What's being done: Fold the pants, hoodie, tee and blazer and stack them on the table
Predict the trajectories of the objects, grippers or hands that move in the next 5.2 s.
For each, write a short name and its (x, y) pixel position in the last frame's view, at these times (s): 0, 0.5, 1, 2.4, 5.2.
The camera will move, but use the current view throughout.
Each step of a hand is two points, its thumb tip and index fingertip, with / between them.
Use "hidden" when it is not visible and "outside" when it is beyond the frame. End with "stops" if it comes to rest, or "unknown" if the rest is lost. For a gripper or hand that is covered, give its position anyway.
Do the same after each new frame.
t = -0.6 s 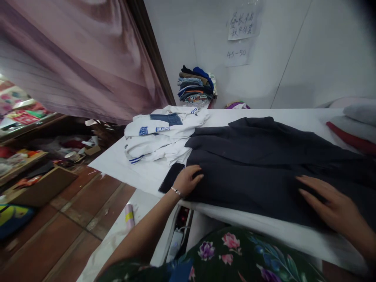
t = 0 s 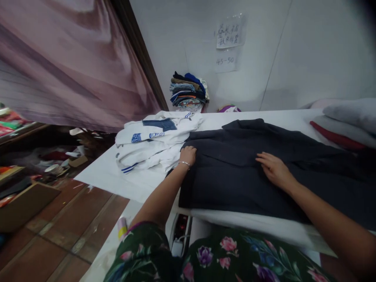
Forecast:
left hand: (195, 154)/(196, 153) (192, 152)/(198, 145) (207, 156)/(207, 144) (212, 169)/(210, 167) (195, 147)/(191, 148)
right hand: (262, 167)/(253, 162) (276, 152)/(265, 147) (275, 143)/(269, 140) (302, 172)/(287, 169) (306, 162)/(301, 154)

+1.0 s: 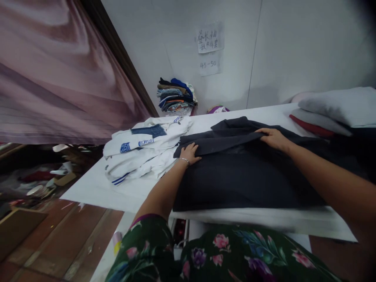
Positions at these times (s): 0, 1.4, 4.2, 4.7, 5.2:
left hand: (199, 158)/(198, 146) (203, 170)/(202, 168) (186, 150)/(183, 151) unknown
right hand: (259, 139)/(254, 136) (286, 163)/(273, 162) (289, 153)/(284, 146) (286, 151)/(283, 146) (285, 150)/(284, 142)

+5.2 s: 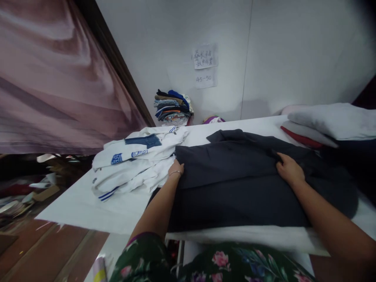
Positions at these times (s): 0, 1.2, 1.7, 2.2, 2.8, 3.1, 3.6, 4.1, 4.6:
dark gray blazer: (247, 183) (241, 181) (243, 184) (242, 182) (245, 186) (244, 186) (242, 184) (239, 181) (244, 180)
right hand: (279, 162)/(277, 154) (248, 116)/(247, 117) (244, 128)/(246, 134) (243, 121)/(242, 123) (270, 125)/(267, 125) (278, 140)/(281, 140) (283, 140)/(277, 134) (265, 166)/(263, 160) (262, 168)/(259, 161)

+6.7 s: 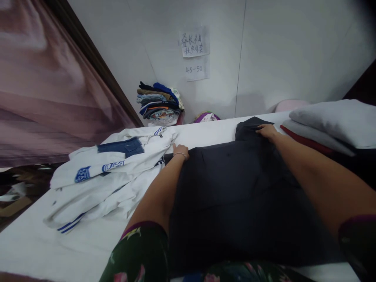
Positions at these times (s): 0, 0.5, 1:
dark gray blazer: (247, 196) (255, 199) (257, 206)
left hand: (186, 155)/(186, 152) (181, 170)/(182, 166) (179, 200)/(186, 196)

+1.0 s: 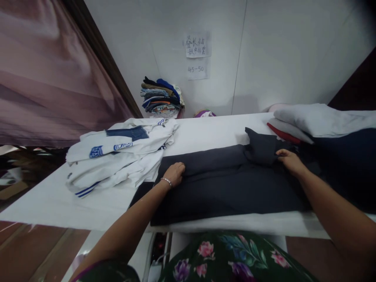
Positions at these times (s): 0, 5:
dark gray blazer: (240, 180) (226, 178)
right hand: (277, 158)/(276, 155) (248, 136)/(250, 132)

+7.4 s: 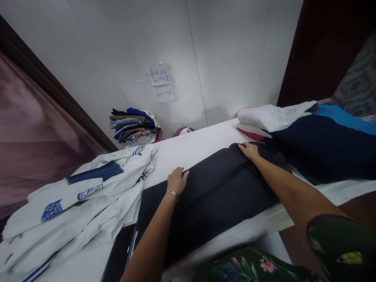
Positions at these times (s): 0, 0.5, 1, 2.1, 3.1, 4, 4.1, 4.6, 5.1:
left hand: (186, 172)/(183, 169) (188, 174)/(188, 176) (201, 181)/(197, 173) stops
right hand: (240, 144)/(241, 145) (241, 149)/(236, 144) (232, 154)/(231, 152) (252, 158)/(248, 158) (249, 154)/(244, 153) (263, 149)/(255, 149) (262, 150)/(253, 149) (250, 148)/(248, 144) (233, 147)/(233, 141)

